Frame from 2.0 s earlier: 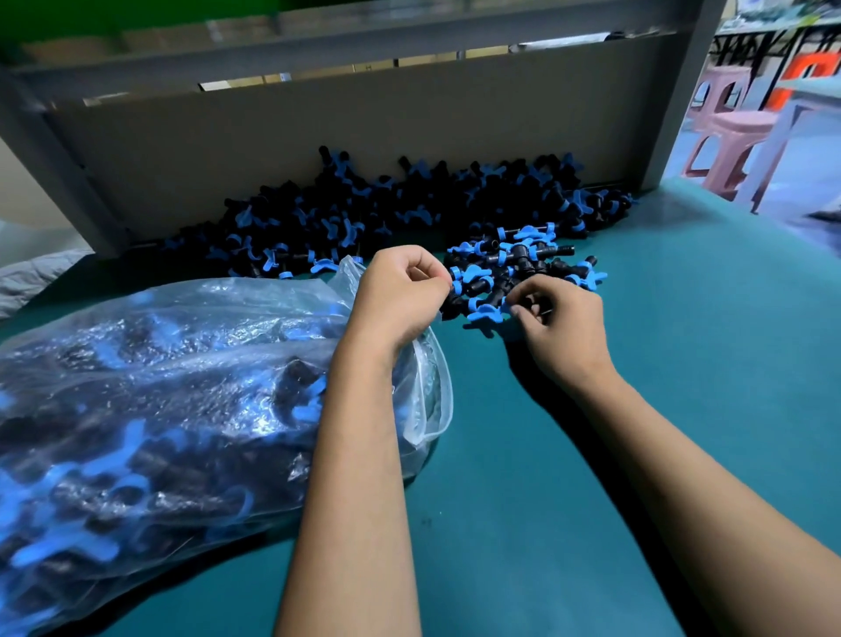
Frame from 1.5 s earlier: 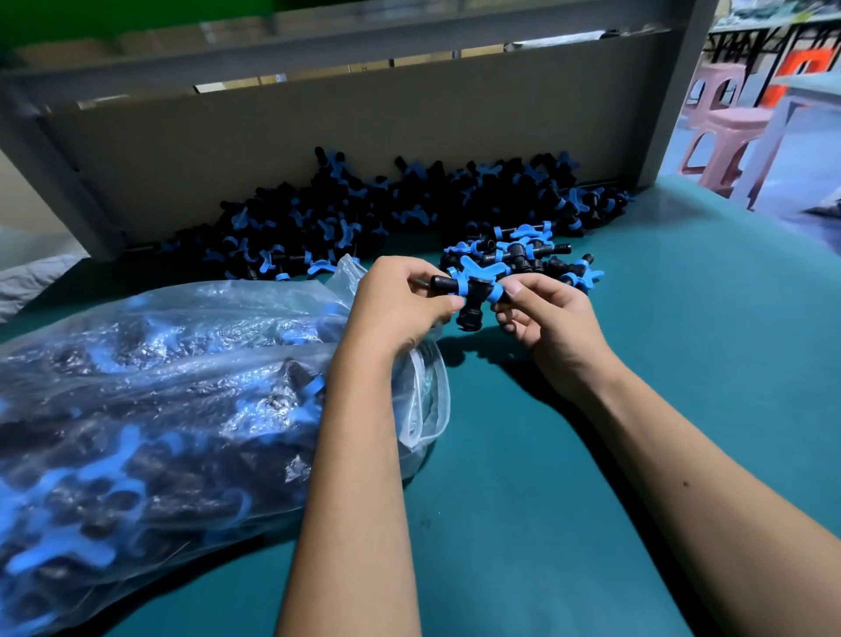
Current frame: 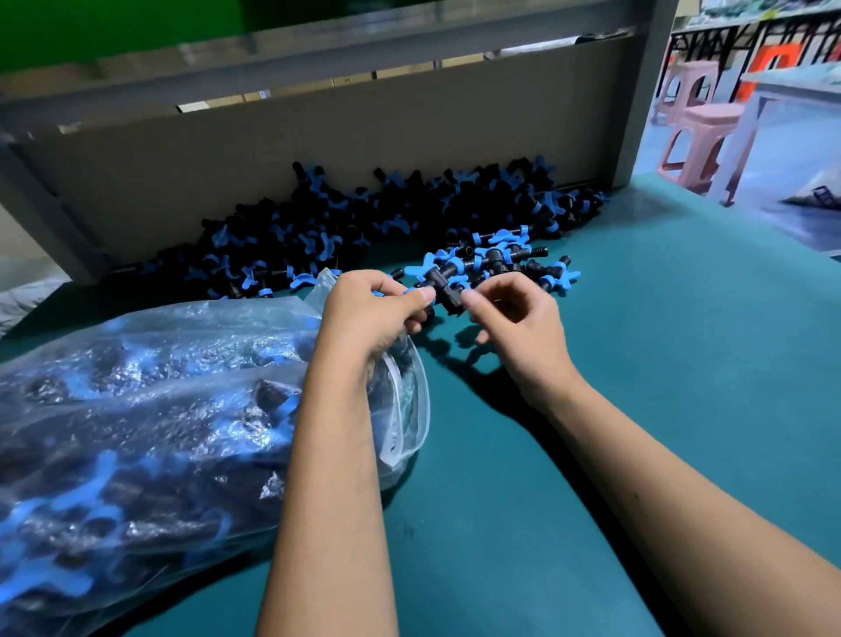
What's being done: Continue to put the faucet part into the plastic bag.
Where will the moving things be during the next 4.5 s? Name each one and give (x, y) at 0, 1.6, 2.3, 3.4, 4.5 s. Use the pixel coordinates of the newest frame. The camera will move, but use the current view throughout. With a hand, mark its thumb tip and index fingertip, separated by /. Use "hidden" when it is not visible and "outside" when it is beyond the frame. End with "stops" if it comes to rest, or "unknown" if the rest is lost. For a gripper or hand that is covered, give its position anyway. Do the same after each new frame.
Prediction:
black and blue faucet part: hidden (440, 287) (471, 278) (458, 300) (460, 281)
left hand: (429, 294)/(413, 307) (400, 252)/(401, 276) (399, 268)/(407, 279) (449, 307)/(435, 297) (445, 275)/(421, 289)
right hand: (463, 297)/(479, 302) (373, 373)/(378, 383) (468, 304)/(483, 306) (473, 299)/(462, 299) (448, 319)/(473, 314)

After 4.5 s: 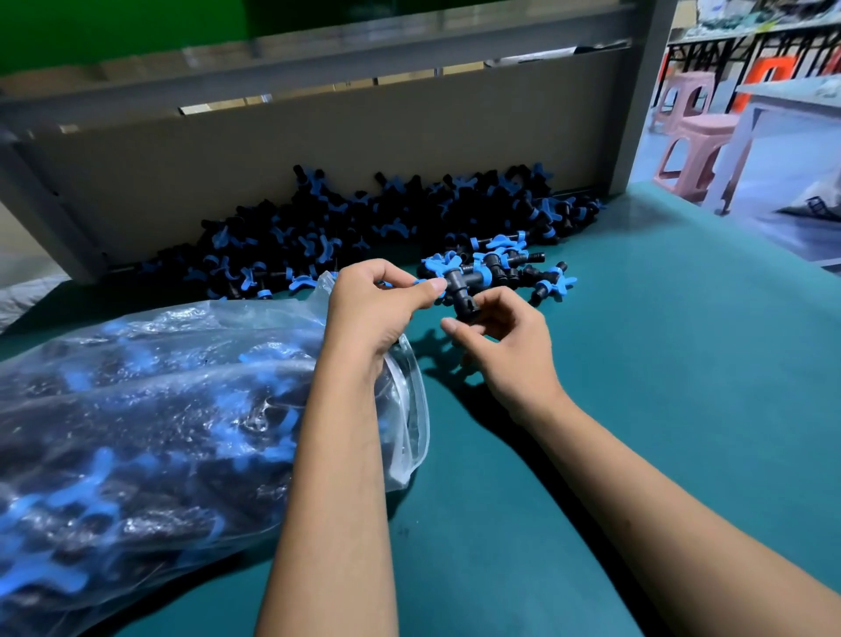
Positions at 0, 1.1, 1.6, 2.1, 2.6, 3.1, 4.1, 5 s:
black and blue faucet part: (552, 285) (552, 285) (552, 285) (551, 280) (520, 317) (471, 322) (467, 305) (470, 275)
left hand: (442, 279)/(419, 292) (415, 192)/(414, 204) (426, 238)/(426, 260) (437, 283)/(433, 303) (436, 295)/(434, 312) (466, 322)/(455, 316) (463, 329)/(447, 320) (419, 242)/(430, 286)
right hand: (446, 323)/(470, 318) (363, 355)/(367, 367) (362, 388)/(367, 389) (516, 328)/(516, 302) (502, 330)/(509, 302) (478, 288)/(479, 322) (479, 303)/(476, 298) (484, 293)/(473, 295)

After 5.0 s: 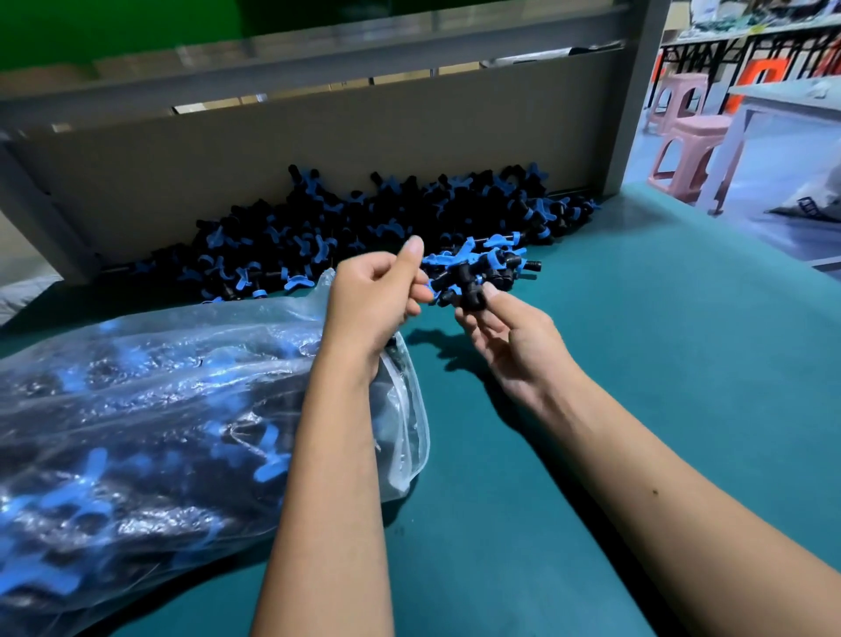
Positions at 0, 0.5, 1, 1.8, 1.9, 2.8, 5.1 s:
clear plastic bag of faucet parts: (179, 457) (170, 447) (161, 447) (171, 459) (171, 459) (171, 459) (155, 451)
black and blue faucet part: (465, 274) (416, 310) hidden hidden hidden hidden hidden
left hand: (414, 241)/(425, 286) (416, 181)/(423, 211) (416, 190)/(423, 220) (398, 242)/(411, 275) (398, 245)/(411, 278) (441, 301)/(410, 290) (410, 195)/(419, 234)
right hand: (479, 292)/(469, 294) (422, 310)/(421, 313) (336, 349)/(332, 330) (464, 319)/(477, 310) (469, 324)/(489, 317) (498, 291)/(489, 295) (338, 345)/(338, 341)

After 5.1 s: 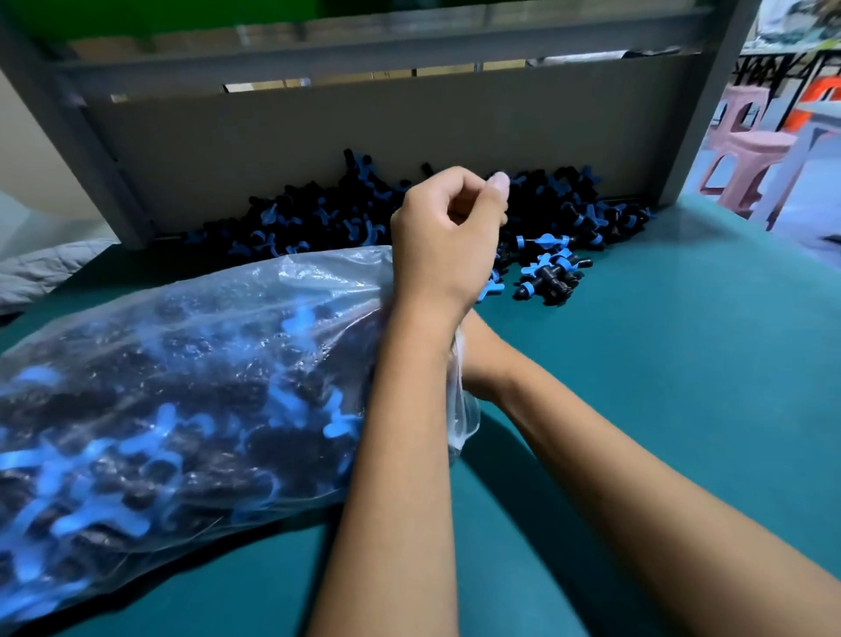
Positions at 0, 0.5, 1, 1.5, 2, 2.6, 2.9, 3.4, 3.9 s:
black and blue faucet part: (490, 285) (487, 293) (528, 305) (516, 300) (520, 295) (522, 292) (508, 279) (511, 277) hidden
left hand: (488, 185)/(492, 224) (452, 236)/(463, 264) (516, 292)/(501, 288) (506, 309)/(489, 302) (489, 304)/(481, 301) (497, 297)/(478, 297) (500, 281)/(479, 292) (470, 202)/(474, 246) (513, 164)/(509, 206)
right hand: (396, 329)/(397, 325) (475, 315)/(466, 285) (543, 288)/(518, 303) (538, 301)/(541, 291) (540, 293)/(542, 291) (558, 282)/(557, 285) (489, 324)/(523, 306) (529, 299)/(510, 300) (445, 334)/(444, 322)

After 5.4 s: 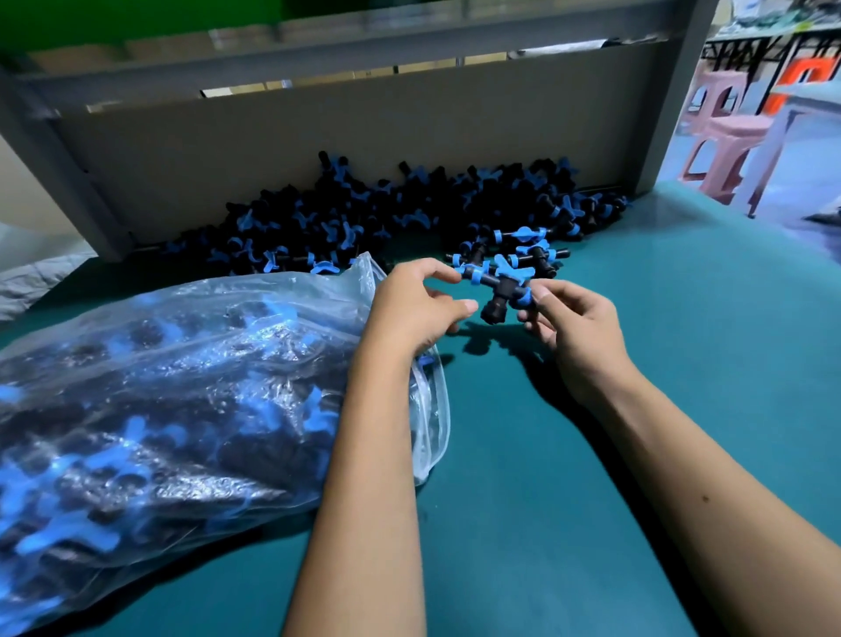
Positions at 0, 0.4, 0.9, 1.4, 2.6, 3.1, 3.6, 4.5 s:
clear plastic bag of faucet parts: (201, 429) (201, 429) (201, 429) (201, 429) (208, 429) (183, 420) (195, 428) (206, 430)
black and blue faucet part: (503, 285) (488, 295) (491, 290) (486, 293) (441, 300) hidden hidden hidden
left hand: (473, 306)/(460, 283) (473, 298)/(467, 289) (454, 301)/(447, 290) (458, 312)/(446, 302) (424, 167)/(441, 214) (488, 169)/(474, 224) (389, 197)/(419, 231) (376, 230)/(402, 251)
right hand: (531, 290)/(524, 292) (504, 301)/(502, 296) (524, 291)/(525, 288) (514, 294)/(519, 292) (443, 336)/(458, 316) unknown

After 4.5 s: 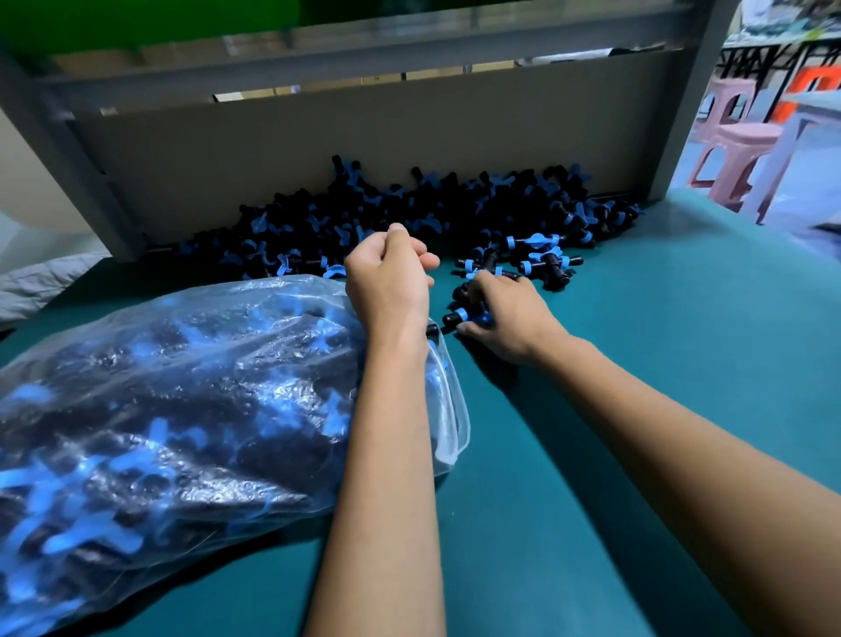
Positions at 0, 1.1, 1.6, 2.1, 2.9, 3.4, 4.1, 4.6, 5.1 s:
clear plastic bag of faucet parts: (219, 429) (219, 429) (219, 429) (219, 429) (223, 424) (208, 417) (224, 430) stops
black and blue faucet part: (468, 311) (500, 297) (500, 295) (499, 276) hidden hidden hidden hidden hidden
black and blue faucet part: (549, 268) (549, 268) (549, 268) (549, 268) (549, 268) (549, 268) (549, 268) (543, 282) (517, 304)
left hand: (395, 235)/(421, 257) (469, 292)/(461, 292) (471, 290)/(469, 295) (462, 245)/(469, 278) (489, 177)/(488, 218) (519, 188)/(504, 228) (455, 241)/(458, 270) (456, 261)/(458, 288) (487, 300)/(485, 295)
right hand: (455, 321)/(478, 301) (536, 291)/(532, 293) (537, 293)/(536, 301) (507, 309)/(509, 303) (425, 338)/(428, 334) unknown

